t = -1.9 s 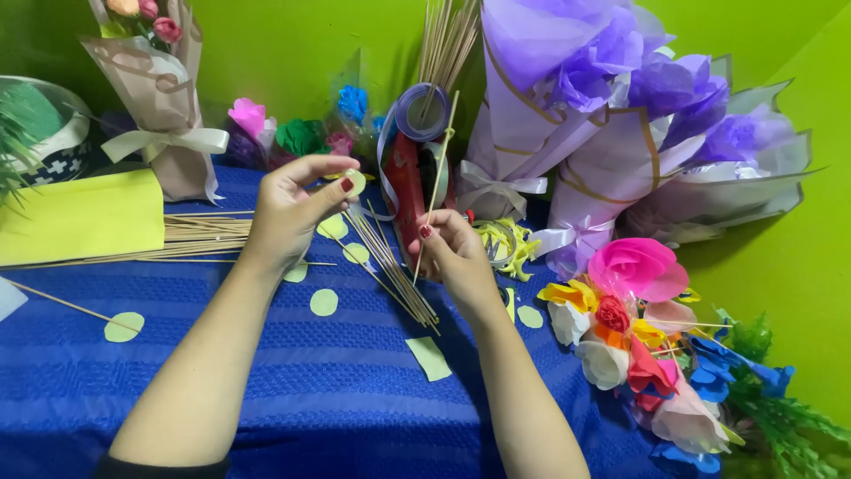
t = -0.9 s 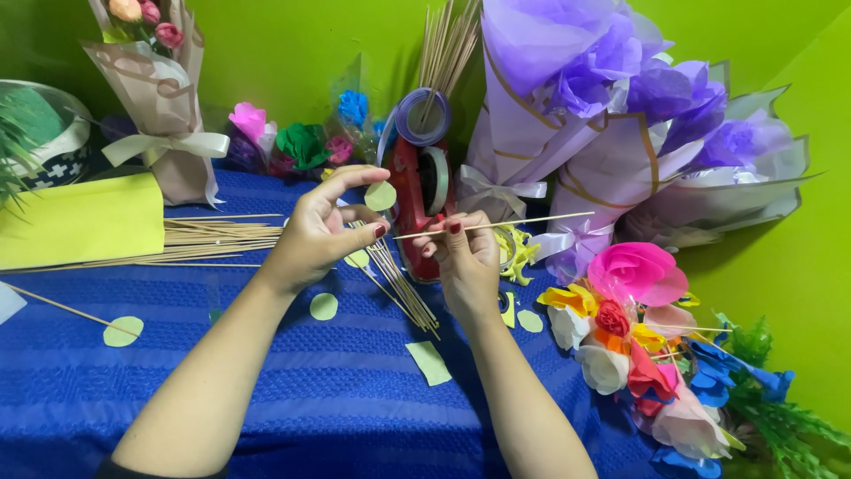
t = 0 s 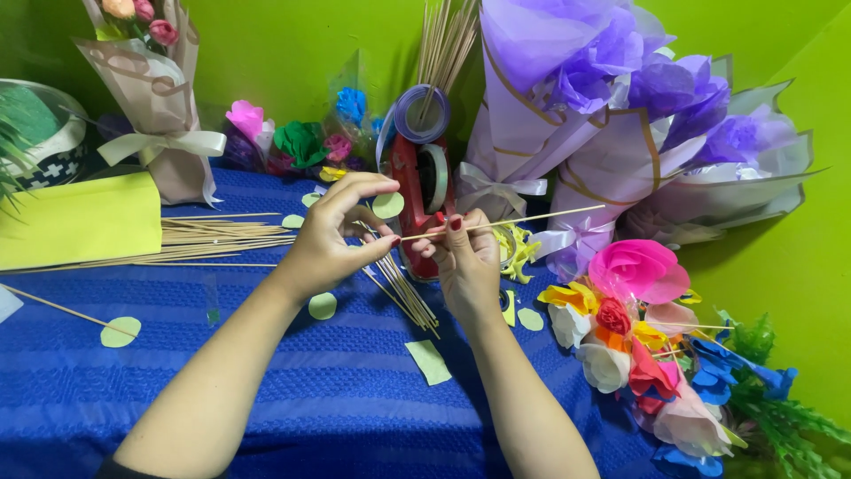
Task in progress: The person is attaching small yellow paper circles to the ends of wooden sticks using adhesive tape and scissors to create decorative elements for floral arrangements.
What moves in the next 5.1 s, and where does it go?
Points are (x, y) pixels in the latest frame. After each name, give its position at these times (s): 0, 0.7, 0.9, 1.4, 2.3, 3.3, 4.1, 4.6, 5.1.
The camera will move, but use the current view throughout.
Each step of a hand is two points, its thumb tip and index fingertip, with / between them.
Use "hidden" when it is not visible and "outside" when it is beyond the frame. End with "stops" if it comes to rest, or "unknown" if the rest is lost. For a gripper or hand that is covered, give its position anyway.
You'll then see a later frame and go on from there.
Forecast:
wooden stick: (503, 222) (502, 216) (501, 215) (489, 212) (500, 205) (501, 211) (500, 218) (489, 212) (504, 206)
yellow paper circle: (388, 204) (394, 209) (396, 212) (397, 222) (402, 225) (399, 228) (392, 215) (396, 214) (405, 229)
left hand: (394, 242)/(398, 187) (398, 245)/(402, 187) (403, 248)/(404, 191) (403, 244)/(409, 201) (412, 253)/(412, 202) (406, 236)/(406, 211) (401, 221)/(394, 195) (403, 216)/(398, 188) (411, 232)/(408, 209)
right hand: (459, 217)/(455, 229) (461, 221)/(455, 219) (461, 221)/(455, 217) (455, 224)/(448, 212) (468, 213)/(460, 220) (475, 218)/(460, 219) (474, 218)/(460, 201) (468, 215)/(457, 207) (472, 216)/(459, 195)

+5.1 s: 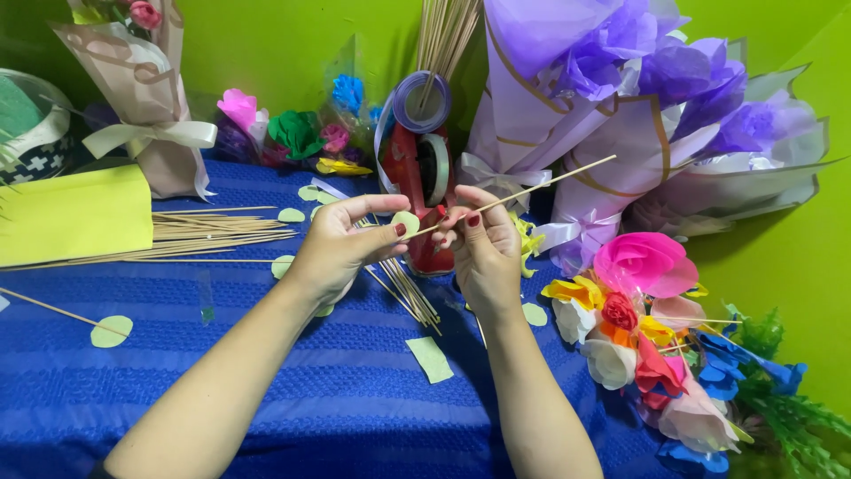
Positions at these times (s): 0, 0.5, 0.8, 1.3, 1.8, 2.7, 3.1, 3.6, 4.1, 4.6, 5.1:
yellow paper circle: (404, 224) (401, 221) (405, 224) (406, 226) (409, 223) (418, 226) (409, 223) (413, 223) stops
left hand: (410, 227)/(407, 202) (413, 229)/(402, 195) (417, 224)/(410, 198) (418, 228)/(410, 201) (411, 222)/(405, 204) (424, 229)/(415, 202) (404, 215)/(389, 187) (407, 220)/(390, 188) (419, 225)/(408, 202) (414, 226)/(406, 222) (412, 230)/(412, 232)
right hand: (474, 210)/(461, 187) (461, 207)/(454, 186) (460, 211)/(452, 191) (458, 209)/(444, 198) (457, 214)/(446, 189) (462, 204)/(452, 198) (457, 211)/(456, 201) (462, 213)/(463, 203) (465, 215)/(463, 209) (464, 217)/(464, 213) (464, 210)/(461, 200)

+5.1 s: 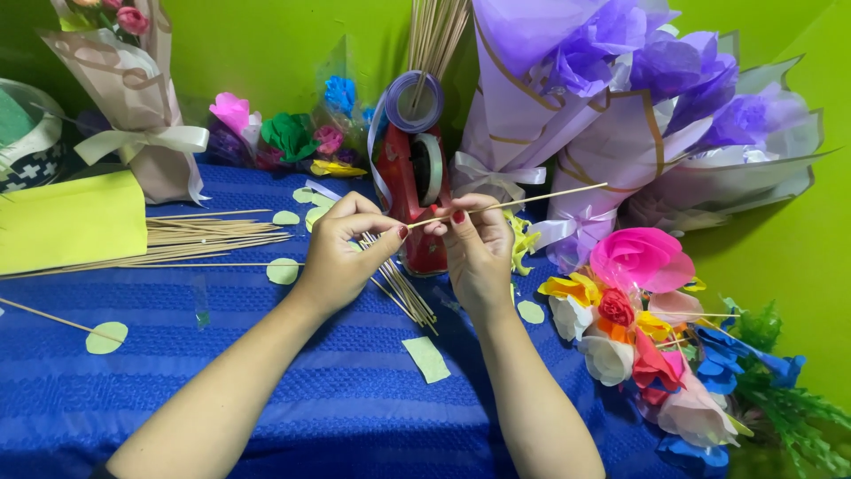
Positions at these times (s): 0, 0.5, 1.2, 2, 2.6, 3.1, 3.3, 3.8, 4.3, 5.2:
wooden stick: (507, 205) (514, 204) (506, 187) (505, 196) (510, 201) (428, 221) (373, 216) (298, 200) (318, 200) hidden
yellow paper circle: (411, 226) (413, 235) (419, 233) (412, 235) (412, 230) (333, 176) (291, 162) (200, 155) (260, 152) (333, 177)
black-handled scissors: hidden hidden hidden hidden hidden hidden hidden (476, 281) (463, 266) (493, 271)
left hand: (405, 229)/(406, 231) (408, 238)/(416, 246) (412, 238)/(414, 230) (414, 236)/(417, 233) (412, 234)/(412, 224) (344, 176)/(349, 181) (304, 159)/(301, 176) (206, 155)/(218, 148) (267, 161)/(273, 149) (329, 190)/(333, 172)
right hand: (457, 209)/(454, 199) (463, 217)/(457, 203) (465, 204)/(454, 192) (462, 213)/(469, 195) (464, 204)/(461, 189) (432, 230)/(426, 246) (397, 245)/(388, 276) (503, 228)/(485, 235) (457, 277)/(485, 257) (496, 294)/(492, 265)

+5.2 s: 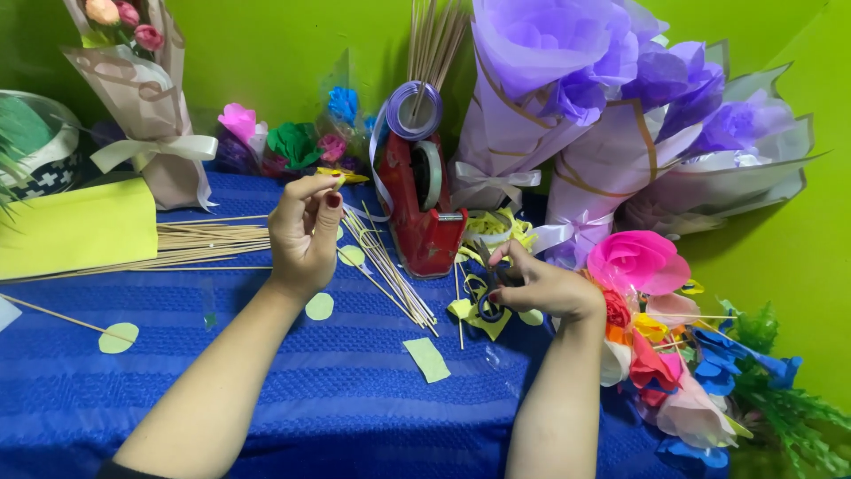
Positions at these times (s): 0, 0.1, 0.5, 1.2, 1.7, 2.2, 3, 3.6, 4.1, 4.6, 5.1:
yellow paper circle: (338, 182) (351, 186) (379, 205) (391, 230) (394, 224) (384, 200) (391, 208) (391, 206) (382, 205) hidden hidden
black-handled scissors: (492, 273) (499, 265) (476, 231) (432, 218) (441, 224) (404, 247) (401, 242) (400, 238) (399, 237) (408, 227) (462, 240)
yellow paper offcut with holes: (481, 314) (478, 312) (478, 311) (499, 305) stops
left hand: (334, 194)/(338, 178) (342, 197)/(348, 184) (368, 208)/(383, 206) (403, 231)/(407, 230) (403, 229)/(414, 219) (370, 197)/(373, 198) (374, 204)/(375, 211) (376, 203)/(375, 209) (371, 200)/(372, 205) (358, 193)/(372, 196) (356, 242)/(356, 250)
right hand: (495, 295)/(491, 268) (491, 301)/(488, 270) (481, 255)/(498, 195) (476, 220)/(450, 221) (409, 254)/(413, 215) (382, 275)/(389, 249) (384, 275)/(390, 256) (384, 269)/(388, 253) (382, 263)/(383, 257) (393, 252)/(394, 236) (438, 229)/(450, 214)

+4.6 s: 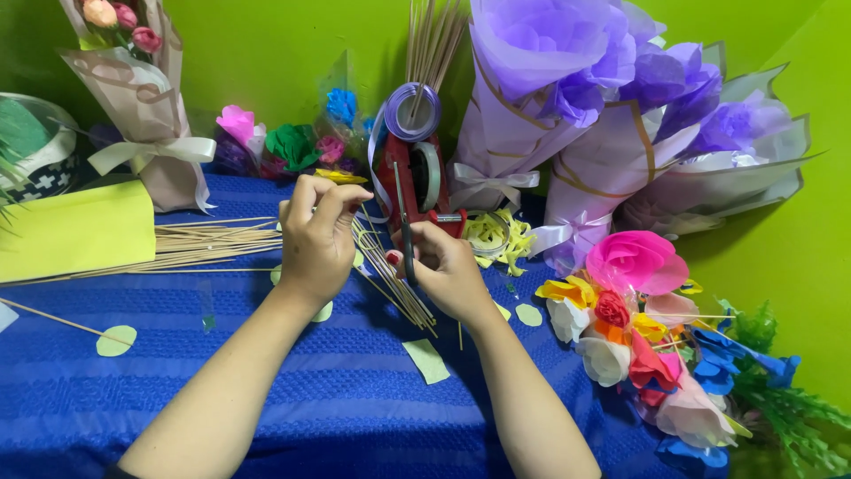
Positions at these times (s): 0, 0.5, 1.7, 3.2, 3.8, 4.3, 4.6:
black-handled scissors: (404, 229) (457, 241) (529, 203) (455, 219) (467, 212) (532, 192) (477, 199)
wooden stick: (222, 270) (222, 270) (222, 270) (222, 270) (222, 270) (222, 270) (258, 268)
thin yellow paper strip: hidden hidden hidden (400, 231) (421, 222) hidden hidden
left hand: (354, 195)/(368, 198) (352, 245)/(352, 252) (316, 211)/(324, 196) (400, 225)/(390, 204) (402, 222)/(393, 193) (297, 259)/(295, 256) (262, 282)/(268, 279)
right hand: (389, 255)/(391, 239) (434, 231)/(446, 216) (502, 199)/(503, 193) (407, 242)/(426, 219) (424, 233)/(446, 210) (504, 195)/(525, 178) (467, 217)/(481, 192)

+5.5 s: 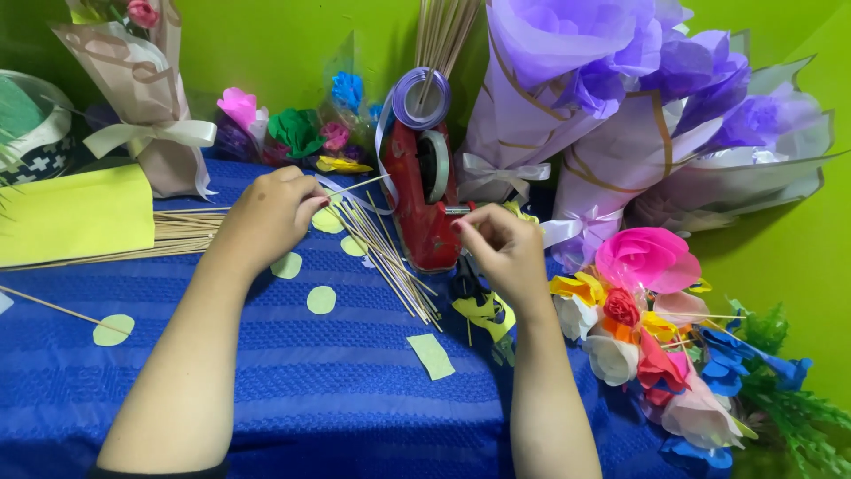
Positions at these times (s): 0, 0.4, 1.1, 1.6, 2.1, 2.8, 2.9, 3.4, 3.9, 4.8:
wooden stick: (316, 198) (292, 188) (344, 213) (344, 207) (357, 223) (355, 223) (356, 224) (362, 223) stops
yellow paper circle: (320, 299) (320, 299) (376, 230) (384, 219) (397, 234) (398, 236) (397, 236) (399, 239) (399, 239) (398, 230)
left hand: (318, 200)/(320, 200) (307, 186)/(303, 184) (373, 237)/(387, 218) (375, 220)/(380, 224) (385, 232)/(390, 233) (384, 234)/(389, 236) (384, 234)/(387, 237) (386, 236)/(390, 239) (386, 235)/(390, 237) (385, 229)/(391, 232)
right hand: (454, 226)/(452, 224) (333, 311)/(318, 289) (388, 232)/(379, 234) (490, 193)/(490, 178) (465, 179)/(482, 174) (450, 228)/(478, 202) (450, 229)/(478, 203) (448, 219)/(475, 197) (457, 224)/(476, 199) (423, 239)/(422, 212)

